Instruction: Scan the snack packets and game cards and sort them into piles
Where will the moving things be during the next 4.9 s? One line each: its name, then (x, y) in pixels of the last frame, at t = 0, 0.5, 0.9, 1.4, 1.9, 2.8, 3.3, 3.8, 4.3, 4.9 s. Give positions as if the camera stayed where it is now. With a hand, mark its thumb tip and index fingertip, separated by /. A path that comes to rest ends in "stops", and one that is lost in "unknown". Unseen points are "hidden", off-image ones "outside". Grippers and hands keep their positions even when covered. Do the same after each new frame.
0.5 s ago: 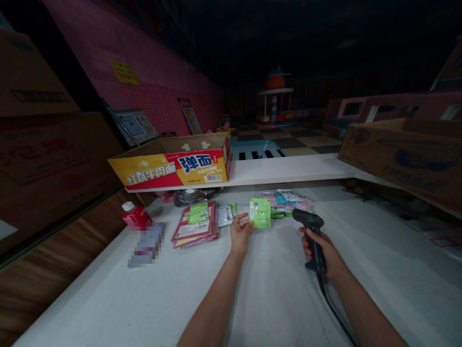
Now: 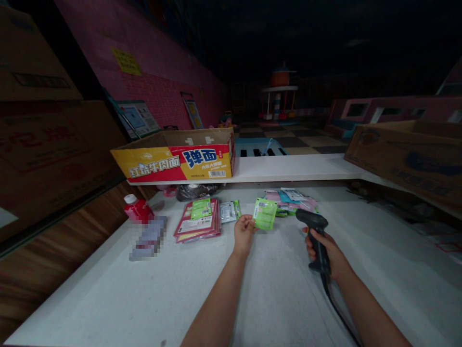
black handheld barcode scanner: (317, 236) (317, 236) (317, 236) (318, 238) (306, 243) (307, 244) (315, 240) stops
green snack packet: (265, 214) (262, 219) (262, 227) (259, 223) (247, 217) (247, 217) (250, 224) (219, 206) (202, 211) (201, 209)
left hand: (258, 218)/(253, 220) (258, 219)/(248, 214) (254, 217)/(249, 217) (260, 223)/(246, 214) (243, 211)/(243, 213) (243, 212)/(243, 216) (243, 216)/(243, 220) (224, 209)/(218, 205) (196, 211)/(192, 206) (215, 211)/(215, 205)
right hand: (309, 230)/(305, 231) (310, 230)/(306, 231) (310, 230)/(306, 231) (310, 230)/(306, 231) (298, 248)/(294, 242) (300, 245)/(296, 244) (309, 234)/(303, 235) stops

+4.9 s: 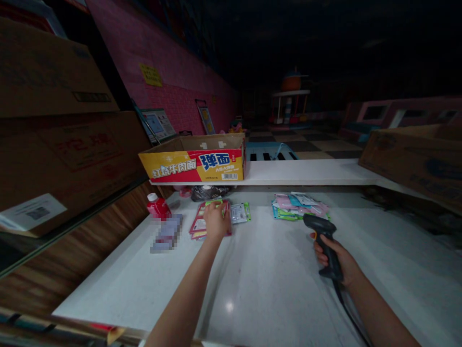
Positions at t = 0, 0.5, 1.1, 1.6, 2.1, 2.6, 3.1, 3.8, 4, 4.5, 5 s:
black handheld barcode scanner: (325, 242) (329, 240) (327, 240) (327, 239) (328, 240) (326, 241) (314, 246) (314, 248) (315, 248) (318, 243) (320, 245)
pink snack packet: hidden (283, 201) (283, 199) (283, 206) (270, 222) (270, 224) (256, 214) (254, 212) (254, 213) (254, 217) (218, 212)
left hand: (227, 210)/(227, 204) (275, 203)/(276, 204) (284, 205)/(277, 209) (280, 212)/(273, 215) (256, 216)/(253, 220) (272, 228)/(257, 213) (254, 213)/(254, 213) (251, 214)/(252, 215) (251, 214)/(251, 213) (249, 215)/(250, 217) (217, 215)/(213, 208)
right hand: (319, 236)/(315, 237) (322, 231)/(316, 233) (322, 230)/(315, 233) (323, 230)/(315, 233) (322, 232)/(316, 234) (321, 234)/(314, 234) (305, 248)/(302, 243) (307, 251)/(303, 249) (307, 251)/(303, 249) (310, 239)/(306, 240) (313, 240)/(308, 240)

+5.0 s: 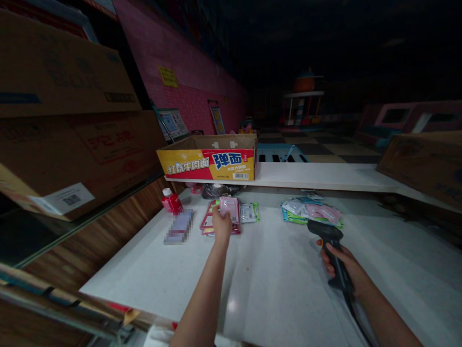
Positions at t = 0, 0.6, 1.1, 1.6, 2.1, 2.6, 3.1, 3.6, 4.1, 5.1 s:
silver-white snack packet: (293, 206) (293, 206) (293, 206) (294, 204) (285, 215) (283, 217) (273, 209) (272, 212) (267, 210) (261, 209)
left hand: (227, 212)/(223, 205) (220, 216)/(215, 208) (278, 211)/(276, 204) (292, 207)/(282, 203) (282, 219)/(278, 222) (279, 221)/(277, 224) (277, 221)/(269, 217) (283, 222)/(280, 221) (275, 217)/(271, 221) (270, 217)/(270, 219)
right hand: (324, 243)/(318, 243) (325, 243)/(319, 243) (329, 237)/(324, 238) (329, 234)/(322, 236) (328, 235)/(322, 236) (329, 237)/(322, 237) (329, 238)/(322, 237) (329, 237)/(322, 236) (321, 246)/(312, 244) (323, 247)/(311, 248)

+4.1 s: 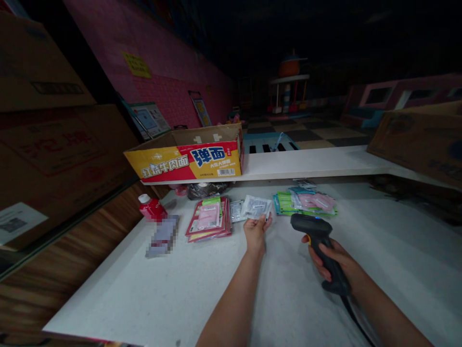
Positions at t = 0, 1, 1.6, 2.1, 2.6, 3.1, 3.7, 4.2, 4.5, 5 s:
black handheld barcode scanner: (321, 247) (322, 251) (317, 251) (316, 249) (332, 239) (330, 241) (332, 241) (335, 238) (342, 236) (343, 234)
silver-white snack packet: (258, 208) (251, 207) (253, 208) (252, 208) (264, 209) (244, 229) (242, 225) (239, 224) (242, 227) (242, 227)
left hand: (267, 216)/(262, 219) (261, 215)/(262, 216) (261, 215)/(261, 214) (261, 214)/(261, 223) (268, 215)/(265, 218) (240, 233)/(238, 227) (259, 240)/(261, 229) (251, 237)/(255, 226) (275, 225)/(275, 213) (286, 206)/(277, 202)
right hand: (317, 244)/(307, 242) (320, 245)/(307, 247) (314, 248)/(302, 252) (314, 243)/(301, 247) (327, 230)/(319, 233) (324, 233)/(317, 235) (327, 234)/(319, 235) (331, 231)/(322, 232) (337, 226)/(329, 228) (339, 223)/(330, 226)

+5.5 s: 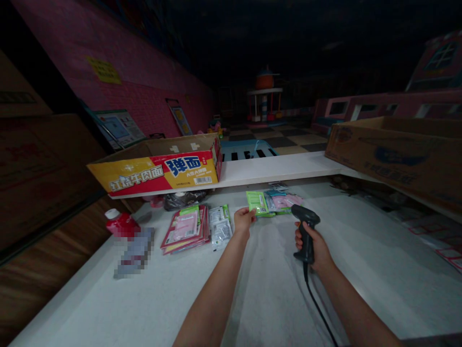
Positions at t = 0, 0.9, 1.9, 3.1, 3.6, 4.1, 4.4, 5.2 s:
black handheld barcode scanner: (306, 230) (291, 242) (297, 238) (299, 240) (299, 239) (302, 235) (301, 234) (292, 243)
green snack packet: (256, 202) (245, 208) (245, 209) (191, 222) (187, 224) stops
blue snack packet: hidden (260, 206) (260, 206) (260, 206) (260, 206) (260, 206) (259, 205) (243, 209)
left hand: (259, 208)/(255, 213) (246, 219)/(246, 221) (246, 220)/(246, 221) (189, 234)/(190, 222) (207, 229)/(208, 221) (255, 214)/(256, 214) (260, 213)/(252, 209) (241, 221)/(241, 223)
right hand: (302, 222)/(297, 225) (283, 242)/(281, 240) (288, 233)/(285, 233) (290, 235)/(288, 235) (291, 233)/(288, 234) (293, 227)/(291, 229) (293, 226)/(290, 229) (284, 244)/(281, 239)

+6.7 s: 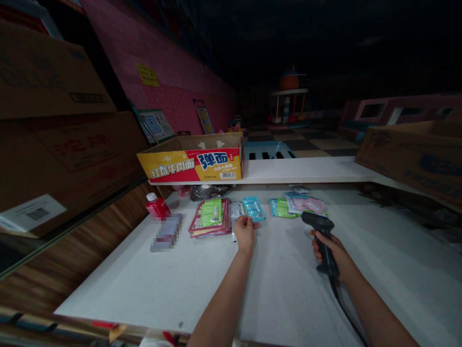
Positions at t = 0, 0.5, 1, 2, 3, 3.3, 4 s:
black handheld barcode scanner: (323, 240) (323, 240) (321, 240) (325, 235) (332, 231) (331, 231) (322, 238)
blue snack packet: (253, 209) (238, 212) stops
blue snack packet: (274, 207) (274, 207) (274, 207) (274, 207) (273, 204) (289, 195) (271, 210)
left hand: (251, 216)/(251, 218) (235, 217)/(236, 215) (251, 224)/(251, 217) (268, 217)/(270, 212) (292, 196)/(291, 197) (287, 197)/(288, 200) (268, 221)/(259, 226)
right hand: (313, 231)/(311, 233) (313, 232)/(311, 234) (313, 232)/(310, 234) (316, 228)/(313, 230) (323, 221)/(322, 228) (323, 222)/(323, 227) (313, 230)/(310, 231)

